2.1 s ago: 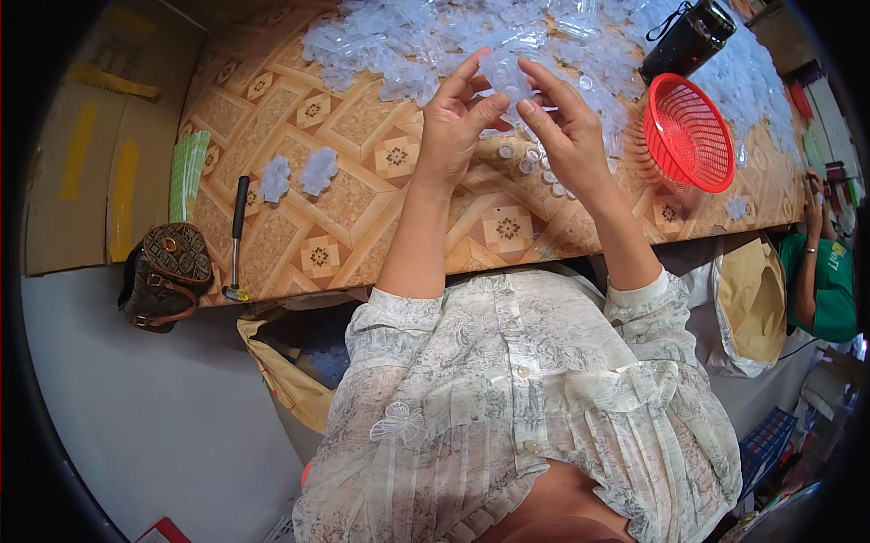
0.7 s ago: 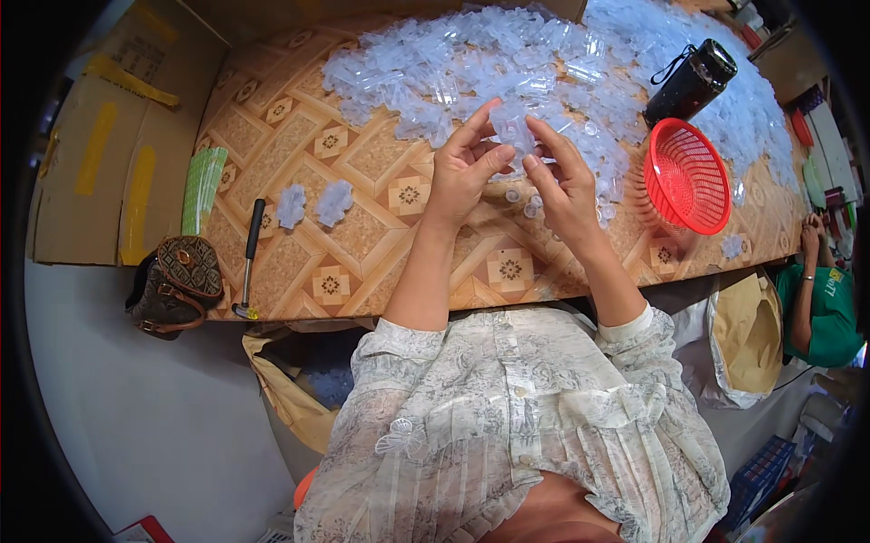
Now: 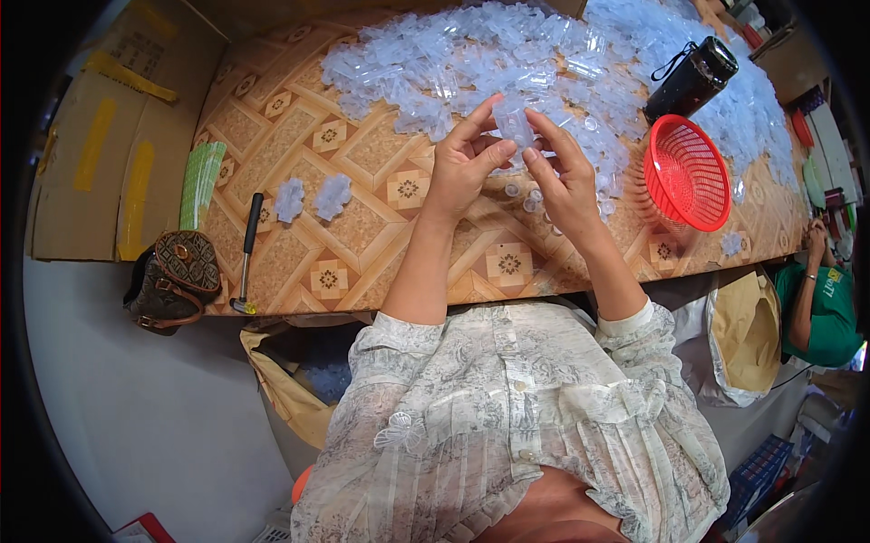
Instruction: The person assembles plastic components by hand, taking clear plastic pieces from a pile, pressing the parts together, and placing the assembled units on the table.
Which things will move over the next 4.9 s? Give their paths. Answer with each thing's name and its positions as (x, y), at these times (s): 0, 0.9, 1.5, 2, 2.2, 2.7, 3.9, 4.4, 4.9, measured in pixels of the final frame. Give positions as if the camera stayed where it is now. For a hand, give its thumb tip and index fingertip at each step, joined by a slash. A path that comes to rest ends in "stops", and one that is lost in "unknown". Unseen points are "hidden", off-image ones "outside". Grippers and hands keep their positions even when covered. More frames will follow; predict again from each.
clear plastic flower-shaped assembly: (514, 122) (512, 123) (515, 129) (518, 151) (517, 147) (443, 159) (474, 169) (473, 176) (478, 181)
left hand: (513, 145)/(499, 97) (513, 146)/(497, 99) (508, 135)/(494, 107) (526, 167)/(522, 127) (522, 156)/(514, 122) (435, 164)/(446, 152) (466, 191)/(465, 159) (455, 190)/(464, 161) (461, 196)/(469, 164)
right hand: (529, 152)/(530, 114) (528, 152)/(528, 113) (513, 154)/(526, 118) (522, 180)/(532, 141) (520, 180)/(531, 141) (519, 191)/(522, 156) (491, 177)/(480, 146) (492, 185)/(483, 155) (492, 188)/(477, 160)

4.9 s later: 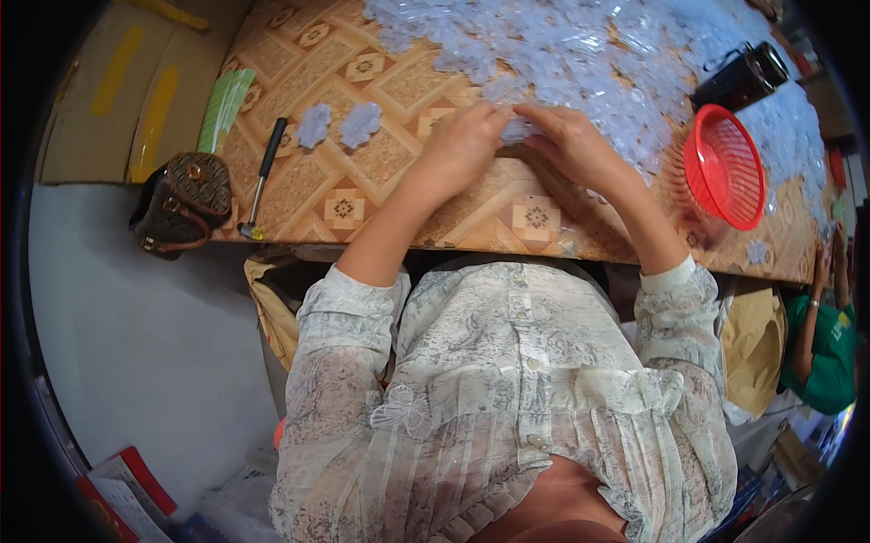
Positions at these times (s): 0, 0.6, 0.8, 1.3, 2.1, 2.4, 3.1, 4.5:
clear plastic flower-shaped assembly: (517, 129) (525, 126) (473, 123) (347, 134) stops
clear plastic flower-shaped assembly: hidden hidden hidden hidden (503, 87) (532, 88) (538, 101) (478, 73)
left hand: (497, 141)/(510, 109) (497, 137)/(504, 118) (456, 133)/(459, 117) (479, 105)/(471, 83) (494, 85)/(493, 80) (500, 90)/(509, 70) (510, 93)/(523, 72) (465, 68)/(469, 63)
right hand: (531, 138)/(519, 107) (540, 140)/(524, 107) (526, 136)/(507, 96) (558, 114)/(556, 93) (591, 78)/(582, 64) (564, 84)/(558, 62) (554, 110)/(539, 85) (579, 97)/(591, 69)

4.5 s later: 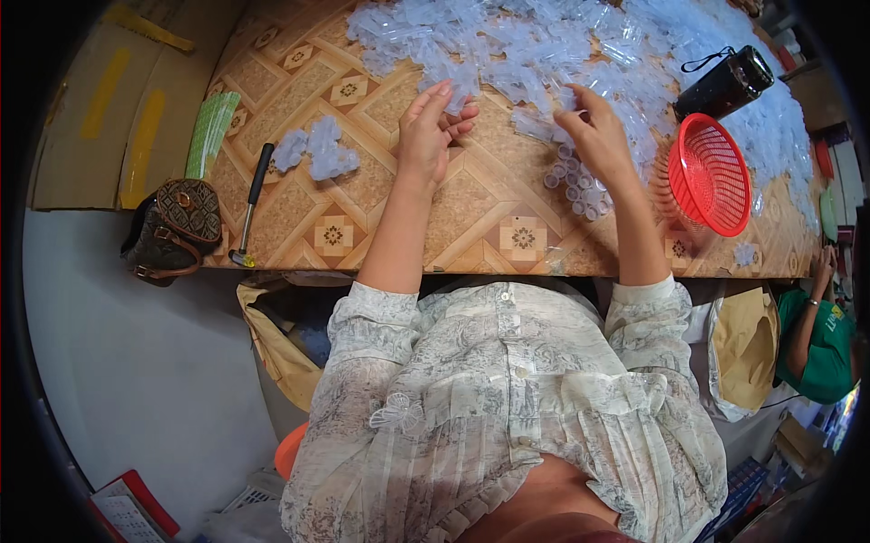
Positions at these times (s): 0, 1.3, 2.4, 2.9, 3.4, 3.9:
clear plastic flower-shaped assembly: (459, 95) (482, 80) (495, 84) (496, 85) (495, 89) (484, 98)
left hand: (447, 91)/(451, 84) (479, 102)/(467, 69) (489, 110)/(480, 74) (490, 116)/(479, 76) (486, 110)/(475, 77) (478, 111)/(483, 89)
right hand: (561, 115)/(572, 85) (499, 91)/(507, 70) (503, 109)/(512, 75) (504, 111)/(511, 75) (492, 118)/(508, 75) (491, 115)/(490, 88)

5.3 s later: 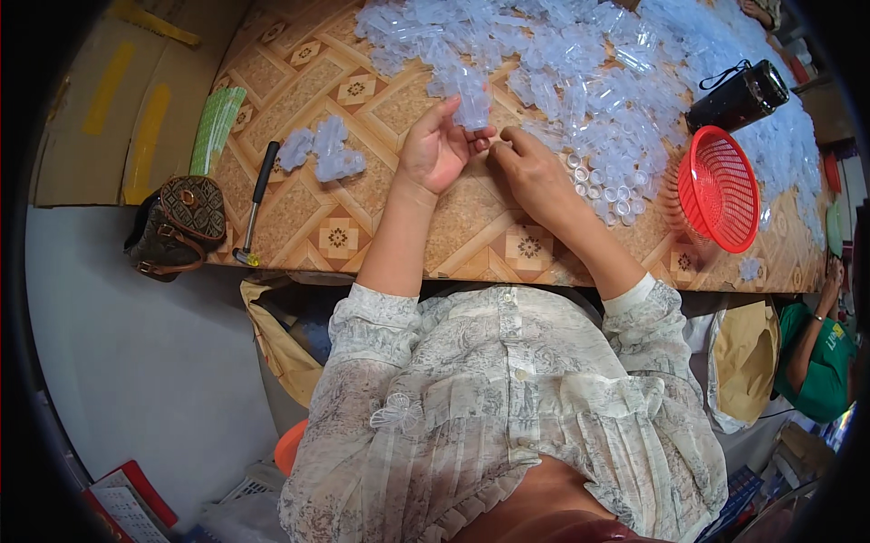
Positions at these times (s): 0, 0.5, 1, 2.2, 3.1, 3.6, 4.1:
clear plastic flower-shaped assembly: (470, 107) (505, 132) (504, 137) (518, 138) (521, 137) (386, 128) (361, 127)
left hand: (448, 95)/(483, 90) (500, 149)/(497, 114) (494, 151)/(500, 116) (507, 151)/(511, 118) (508, 152)/(517, 123) (377, 143)/(372, 116) (458, 104)/(449, 83)
right hand: (505, 163)/(504, 155) (532, 134)/(530, 89) (519, 149)/(517, 116) (534, 148)/(525, 113) (536, 147)/(525, 118) (524, 138)/(518, 111) (490, 108)/(478, 84)

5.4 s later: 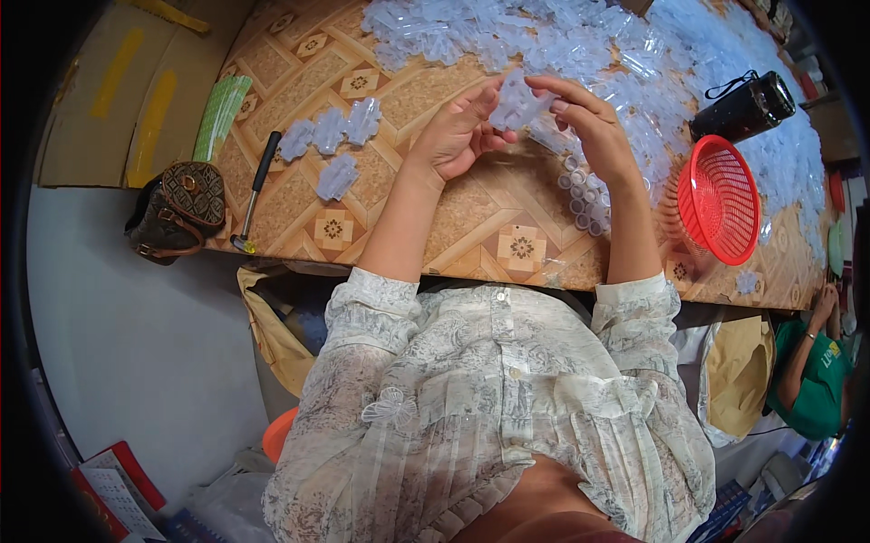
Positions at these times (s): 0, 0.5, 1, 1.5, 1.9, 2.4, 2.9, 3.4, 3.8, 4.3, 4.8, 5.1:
clear plastic flower-shaped assembly: (517, 103) (513, 95) (514, 94) (466, 90) (475, 89) (471, 88) (496, 81) stops
left hand: (486, 90)/(507, 80) (504, 101)/(503, 76) (507, 104)/(501, 77) (461, 86)/(461, 73) (470, 86)/(471, 74) (466, 85)/(468, 69) (487, 93)/(470, 66) (490, 94)/(475, 61) (489, 97)/(475, 61) (493, 106)/(480, 64) stops
right hand: (554, 107)/(532, 82) (520, 111)/(526, 68) (525, 105)/(528, 72) (553, 105)/(549, 73) (522, 42)/(517, 19) (538, 47)/(520, 40) (511, 98)/(515, 74) (505, 104)/(513, 69) (508, 110)/(512, 68) (507, 115)/(510, 72) stops

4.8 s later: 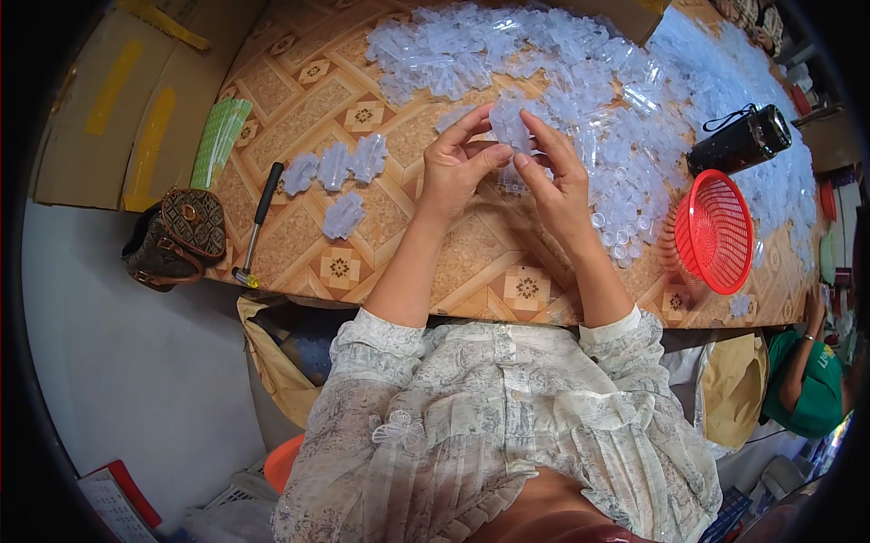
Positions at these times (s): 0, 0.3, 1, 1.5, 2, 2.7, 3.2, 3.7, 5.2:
clear plastic flower-shaped assembly: (511, 125) (510, 126) (515, 128) (517, 130) (515, 135) (492, 143) (462, 132) (473, 135) (475, 139)
left hand: (506, 150)/(492, 105) (503, 151)/(490, 106) (505, 155)/(495, 106) (509, 156)/(499, 107) (509, 148)/(495, 109) (486, 140)/(489, 117) (434, 115)/(451, 110) (445, 113)/(469, 109) (448, 118)/(472, 114)
right hand: (521, 160)/(525, 115) (520, 161)/(522, 118) (521, 164)/(528, 123) (524, 165)/(526, 125) (511, 165)/(525, 121) (494, 170)/(503, 136) (646, 237)/(590, 278) (831, 360)/(742, 439) (733, 168)/(684, 164)

